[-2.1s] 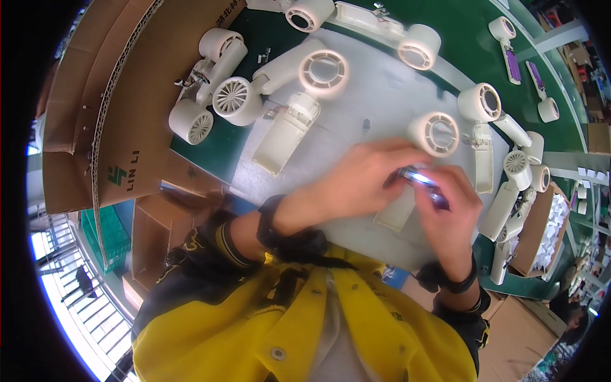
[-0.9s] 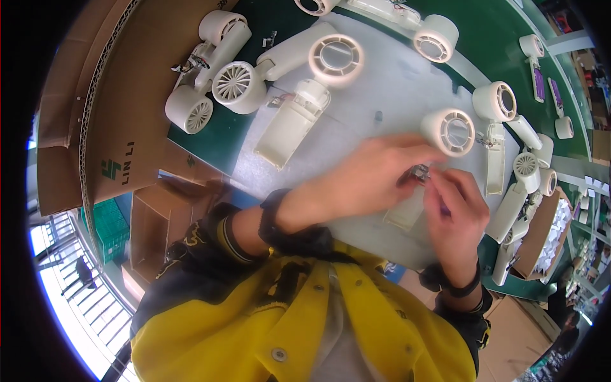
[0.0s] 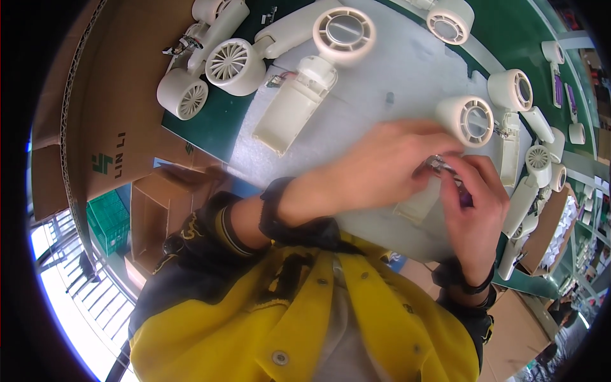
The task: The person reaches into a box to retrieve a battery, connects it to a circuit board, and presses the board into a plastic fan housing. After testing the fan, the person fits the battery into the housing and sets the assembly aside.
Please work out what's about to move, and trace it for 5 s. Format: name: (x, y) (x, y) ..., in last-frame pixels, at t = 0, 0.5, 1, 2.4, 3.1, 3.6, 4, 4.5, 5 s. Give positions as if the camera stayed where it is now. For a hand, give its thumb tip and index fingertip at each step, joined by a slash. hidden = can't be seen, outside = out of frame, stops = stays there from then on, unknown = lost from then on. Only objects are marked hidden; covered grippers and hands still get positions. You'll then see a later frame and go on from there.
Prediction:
white handheld fan housing: (443, 159) (444, 158) (445, 159) (443, 158) (442, 156) (436, 152) (425, 149) (414, 144) (406, 140)
purple battery pack: (463, 196) (461, 196) (460, 203) (462, 201) (469, 187) (465, 194) (445, 192) (430, 173) (425, 173)
small circuit board with LED: (434, 163) (436, 164) (436, 165) (445, 165) (448, 165) (434, 158) (421, 153) (410, 150) (401, 147)
left hand: (426, 172)/(460, 148) (427, 168)/(464, 147) (427, 170)/(460, 150) (428, 158)/(455, 147) (428, 160)/(455, 157) (432, 156)/(450, 154) (407, 159)/(439, 153) (391, 155)/(423, 148) (385, 149)/(414, 140)
right hand: (446, 177)/(446, 158) (447, 177)/(445, 157) (450, 181)/(445, 160) (452, 185)/(455, 157) (449, 175)/(462, 154) (457, 198)/(471, 164) (459, 196)/(463, 189) (423, 192)/(429, 194) (423, 182)/(430, 188)

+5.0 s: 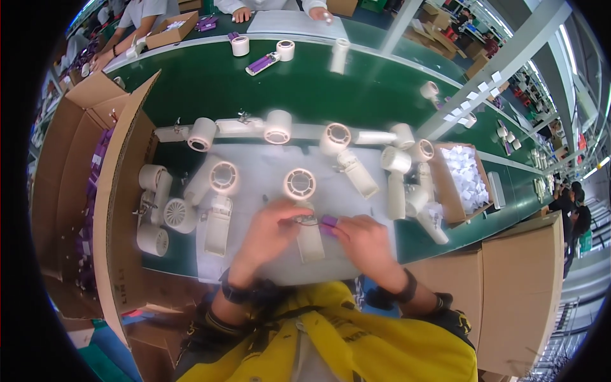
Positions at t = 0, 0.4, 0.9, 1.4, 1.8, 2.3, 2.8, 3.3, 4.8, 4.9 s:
white handheld fan housing: (305, 214) (305, 214) (306, 214) (309, 214) (308, 215) (304, 215) (305, 213) (308, 210) (316, 106) (318, 96)
purple battery pack: (330, 225) (330, 226) (344, 228) (349, 249) (348, 243) (340, 243) (334, 243) (332, 239) (368, 107) (364, 96)
small circuit board with LED: (305, 220) (305, 219) (308, 217) (314, 219) (319, 221) hidden hidden hidden hidden hidden
left hand: (297, 227)/(310, 210) (297, 227)/(310, 211) (303, 226)/(316, 210) (313, 229)/(323, 209) (321, 229)/(327, 209) (321, 226)/(329, 208) (317, 228)/(330, 207) (323, 234)/(332, 208) (340, 225)/(333, 189) (338, 224)/(332, 189)
right hand: (336, 232)/(343, 233) (343, 233)/(347, 228) (376, 221)/(377, 200) (345, 252)/(327, 218) (358, 269)/(332, 214) (347, 269)/(332, 225) (342, 265)/(331, 234) (337, 260)/(333, 230) (357, 134)/(360, 109) (352, 109)/(355, 90)

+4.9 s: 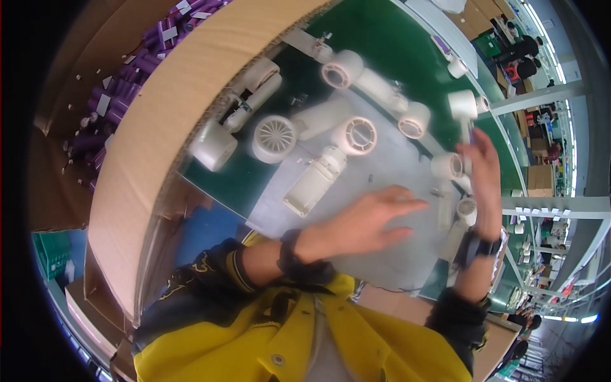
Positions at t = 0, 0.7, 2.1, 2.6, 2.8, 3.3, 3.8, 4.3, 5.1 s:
white handheld fan housing: (466, 124) (480, 144) stops
purple battery pack: (473, 139) (469, 160) stops
white handheld fan housing: (397, 104) (432, 120) hidden (411, 192) (392, 202) (379, 202) (376, 200) (363, 193) (360, 197)
purple battery pack: hidden hidden hidden (173, 37) (377, 92) (376, 137) (394, 221) (372, 214) (365, 218)
purple battery pack with white label: hidden hidden hidden (88, 100) (352, 176) (369, 164) (369, 148) stops
small circuit board with LED: hidden hidden hidden hidden hidden hidden (356, 194) (338, 187) (332, 193)
left hand: (406, 235)/(424, 205) (418, 226)/(428, 211) (413, 196)/(422, 185) (406, 207)/(414, 199) (388, 207)/(399, 199) (366, 205)/(381, 192) (358, 207)/(369, 187) (330, 192)/(349, 190) (334, 206)/(343, 191)
right hand: (464, 145)/(469, 129) (438, 134)/(447, 99) (133, 107)/(127, 89) outside (436, 72)/(453, 76) (397, 127)/(401, 132) (399, 195)/(405, 195) (374, 193)/(391, 180) (352, 209)/(355, 201)

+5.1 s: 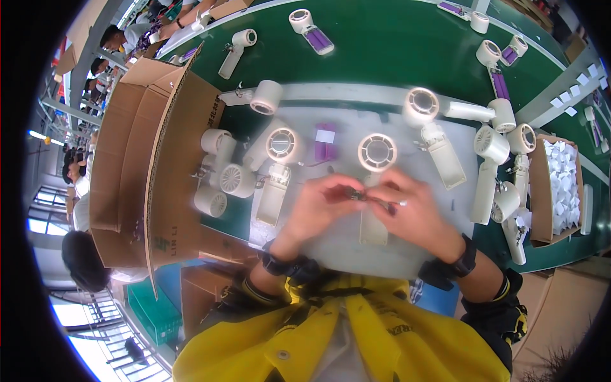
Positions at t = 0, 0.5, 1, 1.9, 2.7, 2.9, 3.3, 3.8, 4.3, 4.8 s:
purple battery pack: (390, 207) hidden hidden hidden hidden hidden hidden hidden (398, 211) (396, 228)
small circuit board with LED: (357, 195) (359, 198) (362, 207) (357, 203) (356, 200) (357, 200) (360, 201) (360, 199) (372, 195) (379, 198)
left hand: (357, 207)/(361, 189) (361, 211)/(360, 197) (370, 220)/(366, 206) (354, 190)/(363, 199) (351, 210)/(354, 191) (351, 209)/(352, 192) (352, 210)/(355, 193) (356, 212)/(361, 194) (357, 208)/(365, 179) (358, 209)/(369, 191)
right hand: (373, 203)/(369, 194) (374, 208)/(376, 202) (373, 206)/(374, 195) (371, 204)/(369, 198) (375, 210)/(368, 203) (377, 209)/(369, 201) (378, 208)/(372, 203) (377, 213)/(376, 209) (374, 204)/(373, 185) (377, 207)/(379, 186)

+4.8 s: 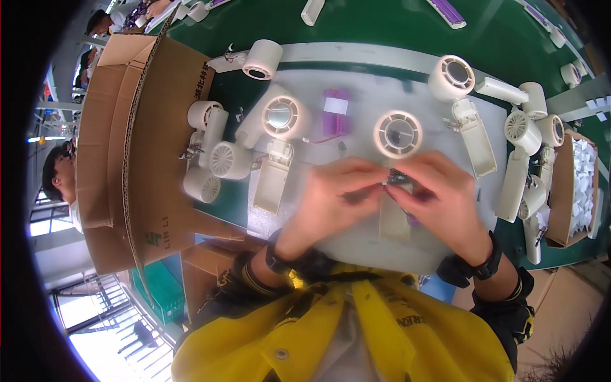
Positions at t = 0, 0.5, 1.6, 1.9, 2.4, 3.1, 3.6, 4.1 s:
white handheld fan housing: (396, 174) (399, 175) (401, 175) (402, 174) (405, 172) (400, 172) (406, 175) (416, 175)
purple battery pack: (414, 214) (425, 196) (429, 199) (426, 205) (433, 198) (429, 198) (437, 199) (446, 203)
small circuit board with LED: (396, 179) (402, 180) (401, 180) (402, 181) (405, 175) (400, 174) (407, 179) (418, 178)
left hand: (372, 189)/(385, 170) (374, 194)/(389, 178) (377, 188)/(401, 169) (377, 186)/(405, 173) (392, 184)/(413, 168) (388, 185)/(407, 167) (393, 188)/(414, 171) (411, 190)/(426, 170)
right hand: (393, 188)/(398, 166) (397, 196)/(400, 171) (407, 187)/(410, 177) (414, 191)/(416, 177) (449, 210)/(451, 202) (442, 207)/(446, 199) (462, 210)/(458, 197) (462, 191)/(456, 155)

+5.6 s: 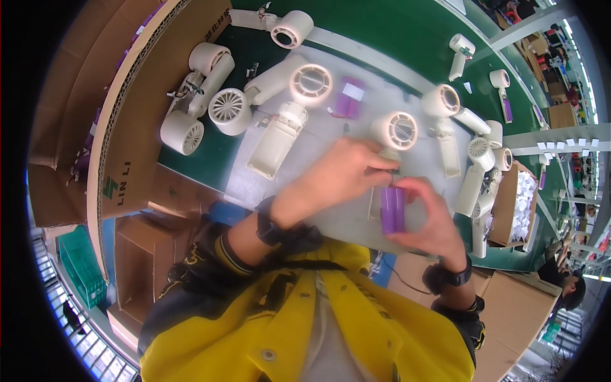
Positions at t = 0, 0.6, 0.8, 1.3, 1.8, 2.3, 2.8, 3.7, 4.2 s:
white handheld fan housing: (389, 164) (389, 162) (390, 162) (390, 158) (389, 157) (389, 161) (402, 55) (416, 21) (416, 21)
purple battery pack: (392, 209) (383, 201) (385, 199) (386, 199) (383, 193) (382, 201) (403, 73) (410, 31) (410, 31)
white handheld fan housing: hidden hidden hidden hidden hidden hidden hidden (436, 68) (398, 148)
left hand: (382, 179)/(397, 163) (379, 176)/(398, 164) (380, 177)/(400, 164) (384, 182)/(402, 167) (382, 201)/(401, 168) (382, 199)/(401, 168) (380, 178)/(392, 133) (375, 156)/(375, 133) (355, 142)/(364, 121)
right hand: (389, 238)/(393, 186) (381, 227)/(390, 194) (382, 226)/(390, 193) (383, 227)/(396, 204) (378, 219)/(391, 177) (385, 194)/(392, 179) (411, 126)/(421, 96) (450, 86)/(446, 79) (381, 214)/(378, 206)

